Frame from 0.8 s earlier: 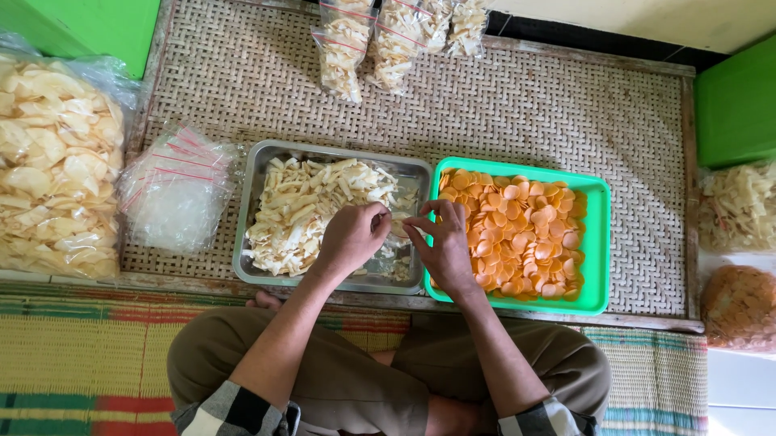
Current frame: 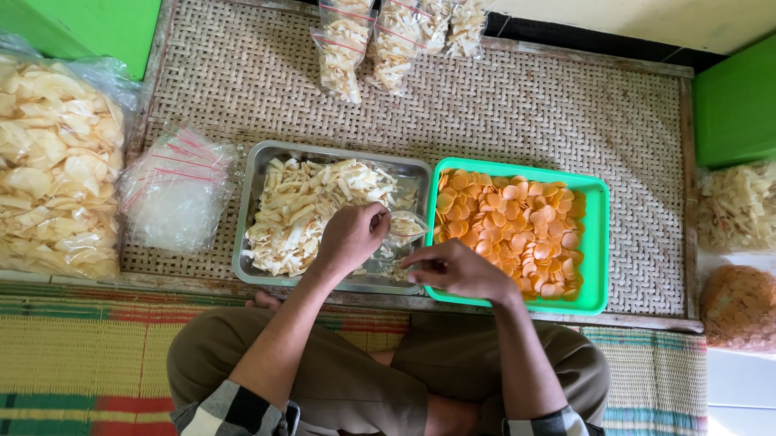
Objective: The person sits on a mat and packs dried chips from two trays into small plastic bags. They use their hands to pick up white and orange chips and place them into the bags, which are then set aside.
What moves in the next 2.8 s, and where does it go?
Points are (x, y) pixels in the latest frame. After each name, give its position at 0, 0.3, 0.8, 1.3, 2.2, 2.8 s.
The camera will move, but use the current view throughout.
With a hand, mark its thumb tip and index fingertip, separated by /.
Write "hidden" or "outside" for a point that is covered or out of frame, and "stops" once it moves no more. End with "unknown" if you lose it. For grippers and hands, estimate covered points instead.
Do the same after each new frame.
right hand: (409, 280)/(398, 272) (370, 277)/(368, 270) (363, 272)/(370, 276) (369, 271)/(378, 276) (432, 267)/(427, 261) (425, 234)/(428, 242)

